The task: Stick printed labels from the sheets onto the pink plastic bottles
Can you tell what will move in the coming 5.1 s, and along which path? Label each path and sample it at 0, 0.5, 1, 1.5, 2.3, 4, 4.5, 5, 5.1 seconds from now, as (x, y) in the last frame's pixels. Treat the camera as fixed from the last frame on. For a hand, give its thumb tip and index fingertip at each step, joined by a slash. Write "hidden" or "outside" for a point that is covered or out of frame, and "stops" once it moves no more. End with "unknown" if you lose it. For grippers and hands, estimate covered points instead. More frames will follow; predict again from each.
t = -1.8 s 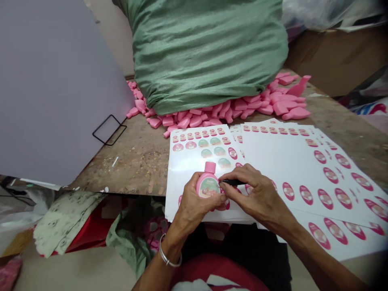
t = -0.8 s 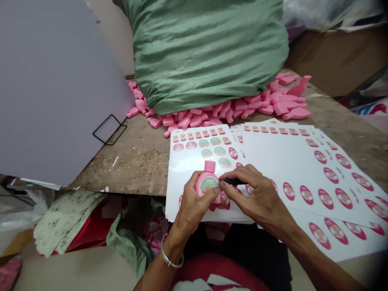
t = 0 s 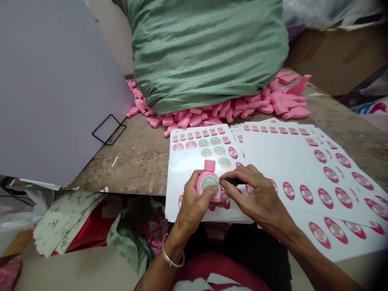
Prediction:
pink plastic bottle: hidden hidden hidden hidden hidden hidden (241, 112) (212, 177) (213, 169)
black tweezers: (232, 181) (232, 182) (240, 180) (241, 181) (242, 184) (250, 123) (261, 119) (243, 151) (238, 155)
left hand: (216, 186)/(213, 179) (215, 183)/(214, 181) (219, 185)/(218, 182) (222, 187)/(221, 183) (224, 189)/(220, 185) unknown
right hand: (224, 181)/(221, 183) (225, 182)/(221, 184) (228, 182)/(225, 185) (235, 182)/(228, 183) (226, 184)/(226, 181) (242, 124)/(244, 128) (251, 120)/(254, 123) (239, 150)/(236, 154) (236, 153)/(235, 154)

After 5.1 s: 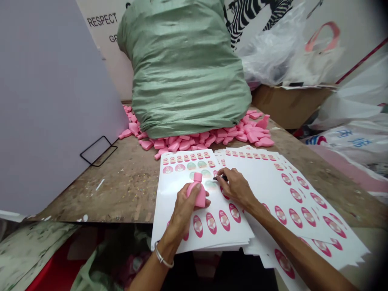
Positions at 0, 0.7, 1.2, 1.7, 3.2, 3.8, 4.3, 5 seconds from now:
pink plastic bottle: (197, 192) (203, 187) (200, 188) (202, 190) (136, 149) stops
pink plastic bottle: hidden hidden hidden hidden (196, 140) (185, 189) (183, 188) (181, 190)
black tweezers: (221, 178) (221, 181) (231, 184) (226, 191) (197, 137) (208, 181) (208, 184) (205, 188)
green printed label: (210, 185) (211, 186) (212, 187) (204, 192) hidden hidden hidden hidden
green printed label: (196, 187) (196, 187) (196, 187) (196, 187) (196, 187) (196, 187) (196, 187) (186, 192)
left hand: (200, 183)/(203, 188) (208, 178)/(208, 183) (188, 176)/(206, 182) (188, 179)/(208, 180) (167, 178)/(167, 173) (189, 183)/(190, 186) (189, 183)/(190, 185) (172, 180)/(190, 180)
right hand: (219, 176)/(219, 177) (216, 182)/(218, 182) (220, 182)/(219, 179) (211, 188)/(209, 185) (196, 139)/(198, 137) (205, 180)/(207, 182) (202, 185)/(206, 186) (193, 189)/(192, 187)

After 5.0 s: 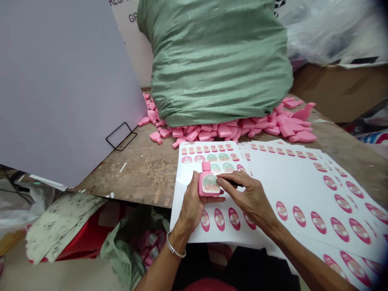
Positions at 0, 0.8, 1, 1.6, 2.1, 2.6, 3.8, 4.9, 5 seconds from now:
pink plastic bottle: (209, 181) (210, 182) (207, 190) (158, 157) stops
pink plastic bottle: hidden hidden hidden (211, 152) (206, 170) (206, 170) (216, 176) (173, 166) (173, 166)
black tweezers: (231, 182) (239, 173) (233, 162) (225, 154) (226, 164) (234, 164) (229, 166) (248, 157) (245, 160)
green printed label: (210, 184) (211, 183) (207, 191) (158, 156) stops
green printed label: (215, 168) (215, 168) (215, 168) (215, 168) (215, 168) (217, 164) (217, 177) hidden hidden
left hand: (195, 170)/(213, 172) (221, 187)/(219, 178) (214, 190)/(214, 183) (205, 160)/(204, 156) (211, 165)/(209, 165) (209, 164)/(208, 164) (226, 178)/(224, 167) (232, 170)/(224, 170) (228, 164)/(222, 169)
right hand: (218, 181)/(215, 179) (218, 179)/(224, 166) (220, 164)/(223, 157) (213, 159)/(218, 152) (224, 163)/(225, 164) (224, 162)/(230, 164) (214, 168)/(215, 158) (247, 157)/(244, 159) (242, 158)/(242, 160)

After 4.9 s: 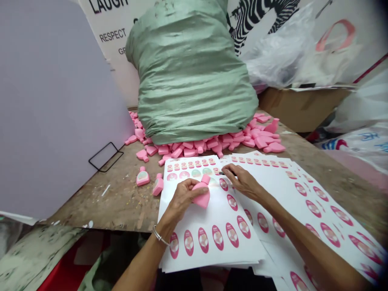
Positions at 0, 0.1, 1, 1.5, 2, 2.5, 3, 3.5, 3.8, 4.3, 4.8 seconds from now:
pink plastic bottle: (202, 192) (201, 189) (202, 184) (200, 185) (199, 192) (199, 191) (174, 197) (138, 180) stops
pink plastic bottle: hidden hidden hidden hidden hidden hidden hidden (194, 175) (194, 187) (200, 175) (200, 176)
black tweezers: (226, 172) (225, 175) (221, 177) (235, 176) (221, 189) (221, 187) (219, 160) (211, 168) (216, 162) (218, 170) (217, 170)
green printed label: (213, 182) (213, 182) (215, 178) (216, 176) (199, 193) (200, 193) (174, 198) (137, 179) stops
left hand: (209, 187)/(204, 187) (206, 181)/(202, 186) (205, 177)/(200, 179) (195, 174)/(203, 180) (187, 178)/(204, 180) (205, 190)/(205, 182) (180, 198)/(179, 191) (181, 192)/(178, 171) (200, 184)/(200, 186) (206, 170)/(204, 171) (207, 171)/(204, 172)
right hand: (224, 172)/(222, 174) (222, 173)/(222, 175) (216, 177)/(220, 179) (222, 174)/(226, 178) (206, 187)/(204, 184) (207, 186)/(206, 184) (203, 161)/(208, 157) (209, 173)/(209, 176) (216, 162)/(214, 165) (216, 169)/(216, 171) (213, 170)/(216, 171)

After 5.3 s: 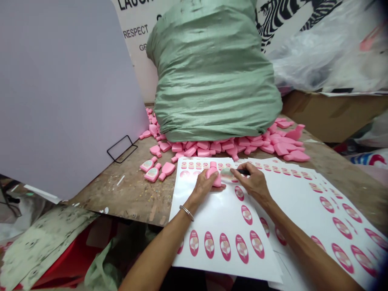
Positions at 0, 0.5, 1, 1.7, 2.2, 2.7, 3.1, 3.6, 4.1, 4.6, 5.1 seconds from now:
pink plastic bottle: (213, 175) (219, 179) (218, 180) (218, 187) (219, 197) (222, 203) (218, 199) (153, 187) (155, 191) stops
pink plastic bottle: hidden hidden hidden hidden hidden hidden hidden hidden (238, 188) (200, 186) (201, 176)
black tweezers: (242, 171) (246, 180) (242, 181) (246, 178) (243, 183) (239, 197) (235, 202) (243, 156) (267, 183) (224, 173) (220, 173)
green printed label: (226, 173) (224, 179) (220, 181) (219, 188) (221, 199) (223, 205) (219, 200) (156, 188) stops
left hand: (220, 170)/(217, 172) (209, 166)/(227, 173) (209, 166)/(226, 174) (228, 189)/(225, 185) (229, 204)/(229, 193) (212, 189)/(231, 199) (221, 194)/(229, 197) (160, 182)/(157, 183) (214, 210)/(218, 187) (203, 182)/(201, 185) (207, 174)/(204, 176)
right hand: (233, 169)/(240, 172) (230, 174)/(228, 173) (227, 176)/(225, 176) (226, 182)/(230, 174) (227, 183)/(230, 173) (231, 192)/(224, 186) (219, 204)/(221, 190) (236, 156)/(241, 157) (258, 189)/(264, 186) (222, 170)/(223, 173) (219, 172)/(220, 174)

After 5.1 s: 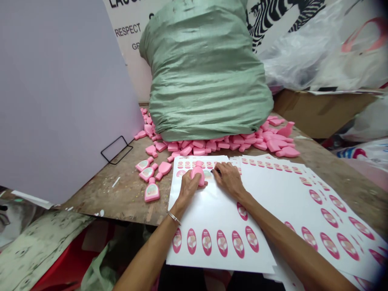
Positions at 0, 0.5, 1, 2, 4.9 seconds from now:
pink plastic bottle: (198, 175) (197, 174) (196, 173) (196, 175) outside
black tweezers: (216, 171) (214, 171) (223, 171) (217, 176) outside
green printed label: (207, 174) (207, 174) (204, 171) (197, 175) hidden
left hand: (203, 172)/(200, 175) (201, 172)/(199, 170) (191, 167)/(199, 168) (201, 176)/(203, 172) unknown
right hand: (215, 170)/(216, 172) (211, 171)/(215, 173) (212, 168)/(211, 169) (206, 172)/(204, 171) outside

